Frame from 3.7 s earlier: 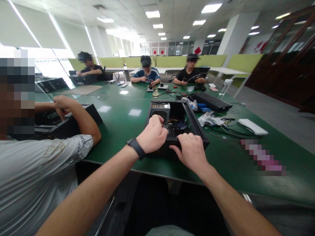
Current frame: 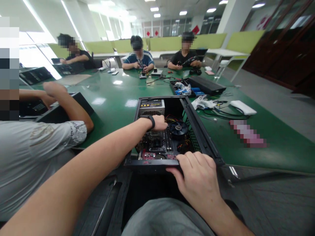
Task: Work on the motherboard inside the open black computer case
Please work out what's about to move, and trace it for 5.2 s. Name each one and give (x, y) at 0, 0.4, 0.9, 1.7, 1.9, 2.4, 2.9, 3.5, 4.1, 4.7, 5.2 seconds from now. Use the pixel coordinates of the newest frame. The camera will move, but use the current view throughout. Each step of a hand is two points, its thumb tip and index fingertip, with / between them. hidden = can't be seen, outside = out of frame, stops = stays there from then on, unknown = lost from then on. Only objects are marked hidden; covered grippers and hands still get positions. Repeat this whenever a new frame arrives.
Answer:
open black computer case: (171, 134) (166, 113) (159, 92) (162, 100) (165, 112) (170, 134) stops
left hand: (166, 124)/(161, 121) (163, 97)/(157, 107) (152, 112)/(145, 119) (150, 102)/(151, 98) (160, 111)/(161, 107) (157, 136)/(158, 129) (153, 138)/(156, 130) stops
right hand: (172, 165)/(177, 161) (166, 126)/(172, 123) (160, 96)/(163, 91) (160, 111)/(166, 107) (164, 129)/(170, 127) (172, 168)/(175, 166) (172, 168)/(176, 167) (172, 168)/(176, 165) stops

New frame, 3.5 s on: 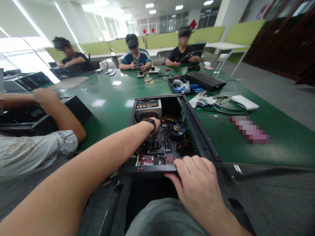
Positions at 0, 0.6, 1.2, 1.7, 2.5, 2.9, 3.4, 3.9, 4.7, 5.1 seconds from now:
open black computer case: (168, 135) (168, 135) (168, 134) (167, 135) (156, 96) (155, 94) (155, 91) (154, 90) (153, 86) (153, 92)
right hand: (171, 171)/(175, 167) (170, 171)/(174, 166) (170, 171)/(174, 166) (171, 171)/(174, 167) (157, 102)/(161, 97) unknown

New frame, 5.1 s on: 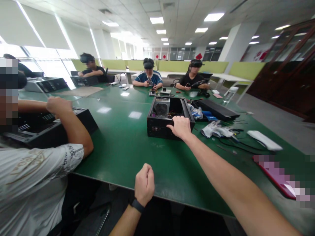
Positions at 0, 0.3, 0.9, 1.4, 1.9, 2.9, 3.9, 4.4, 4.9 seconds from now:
open black computer case: (170, 117) (178, 134) (194, 172) (194, 174) (195, 175) (196, 175) (195, 175) (193, 173) (180, 137)
left hand: (150, 169)/(151, 176) (152, 156)/(153, 159) (176, 163)/(175, 156) (165, 169)/(167, 158) (165, 170)/(167, 157) (166, 168)/(167, 157) (167, 167)/(168, 156) (187, 145)/(181, 149) (139, 152)/(140, 162)
right hand: (169, 125)/(174, 120) (175, 149)/(183, 146) (196, 219)/(204, 218) (198, 225)/(208, 229) (198, 225)/(207, 227) (199, 227)/(206, 224) (198, 227)/(205, 223) (198, 219)/(203, 215) (179, 151)/(187, 147)

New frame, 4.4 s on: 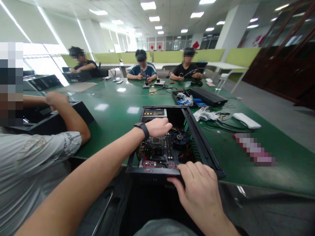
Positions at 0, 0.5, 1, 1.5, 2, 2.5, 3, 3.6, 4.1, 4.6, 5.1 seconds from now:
open black computer case: (172, 143) (166, 119) (161, 101) (160, 100) (159, 99) (163, 115) (171, 137) (176, 147) stops
left hand: (170, 123)/(166, 128) (130, 132)/(131, 141) (136, 147)/(137, 153) (138, 149)/(139, 153) (138, 147)/(139, 151) (129, 139)/(131, 144) (165, 132)/(166, 128) (157, 147)/(160, 140) (155, 149)/(158, 141) stops
right hand: (174, 174)/(178, 170) (166, 131)/(172, 127) (162, 104)/(165, 100) unknown

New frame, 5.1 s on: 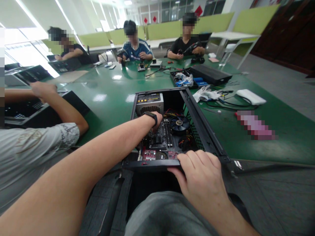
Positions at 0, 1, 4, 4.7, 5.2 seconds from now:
open black computer case: (171, 129) (171, 128) (165, 116) (156, 84) (154, 78)
left hand: (152, 133)/(155, 125) (153, 133)/(156, 125) (120, 107)/(128, 111) (139, 134)/(141, 138) (139, 134)/(142, 137)
right hand: (174, 165)/(179, 163) (173, 165)/(178, 162) (167, 138)/(176, 133) (158, 89)/(161, 84) (156, 82)/(158, 77)

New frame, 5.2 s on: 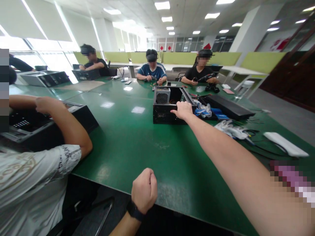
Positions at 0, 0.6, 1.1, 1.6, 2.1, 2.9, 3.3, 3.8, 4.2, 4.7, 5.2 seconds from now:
open black computer case: (173, 105) (175, 115) (184, 138) (196, 171) (209, 193) stops
left hand: (152, 175)/(154, 179) (152, 173)/(155, 177) (143, 175)/(147, 177) (175, 153)/(177, 140) (178, 172)/(177, 163) (172, 175)/(173, 161) (167, 173)/(172, 160) (169, 175)/(172, 163) stops
right hand: (174, 109)/(177, 104) (173, 122)/(179, 117) (182, 156)/(191, 150) (200, 211)/(208, 206) outside outside outside outside outside stops

